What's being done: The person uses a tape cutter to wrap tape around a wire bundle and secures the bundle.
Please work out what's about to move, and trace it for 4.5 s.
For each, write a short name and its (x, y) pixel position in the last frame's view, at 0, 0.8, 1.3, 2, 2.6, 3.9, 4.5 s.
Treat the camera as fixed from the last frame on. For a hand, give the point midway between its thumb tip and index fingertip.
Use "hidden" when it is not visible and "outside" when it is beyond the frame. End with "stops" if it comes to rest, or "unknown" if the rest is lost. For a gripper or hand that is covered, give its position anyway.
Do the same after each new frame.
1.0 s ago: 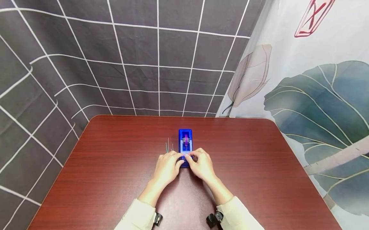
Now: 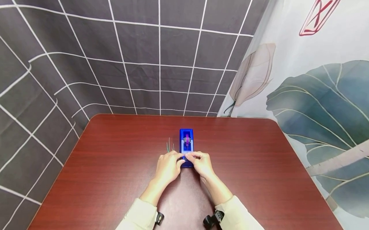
translucent pink tape strip: hidden hidden (188, 154) (188, 156) (188, 158) (188, 165) (188, 168)
right hand: (188, 154) (190, 156) (190, 160) (190, 163) (189, 168) (188, 180) (188, 185)

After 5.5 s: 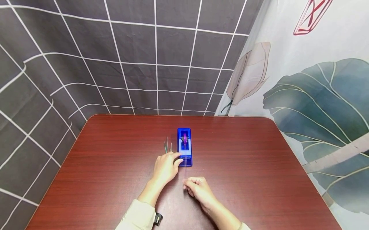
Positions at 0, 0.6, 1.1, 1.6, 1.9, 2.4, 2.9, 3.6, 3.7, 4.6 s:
green wire bundle: (167, 149) (167, 149) (167, 149) (167, 149) (167, 149) (170, 156) (170, 156) (170, 156) (169, 156) (164, 157)
left hand: (184, 158) (184, 158) (184, 158) (171, 156) (170, 158) (171, 163) (171, 165) (164, 167) (165, 168) (159, 166)

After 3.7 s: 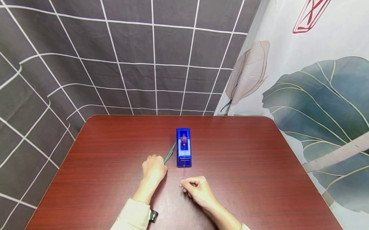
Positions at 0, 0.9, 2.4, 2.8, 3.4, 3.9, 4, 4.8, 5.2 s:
green wire bundle: (167, 158) (162, 159) (154, 165) (154, 164) (160, 167) (169, 168) (172, 167) (180, 169) (183, 169)
translucent pink tape strip: (184, 168) (184, 167) (185, 165) (187, 162) (187, 160) (187, 160) (186, 160) (185, 162) (184, 162)
left hand: (164, 168) (158, 167) (149, 168) (149, 168) (158, 169) (168, 171) (169, 171) (176, 169) (178, 169)
right hand: (183, 186) (183, 186) (185, 181) (189, 174) (190, 170) (189, 171) (189, 171) (184, 173) (183, 174)

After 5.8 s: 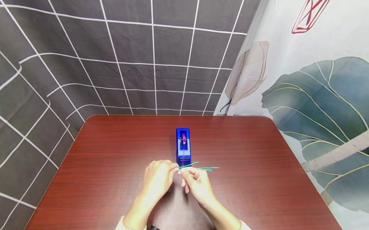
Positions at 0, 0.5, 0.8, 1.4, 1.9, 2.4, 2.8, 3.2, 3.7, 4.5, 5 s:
right hand: (182, 175) (182, 176) (181, 175) (180, 175) (180, 174) (182, 173) (182, 174) (182, 171) (186, 173) (189, 165) (190, 167)

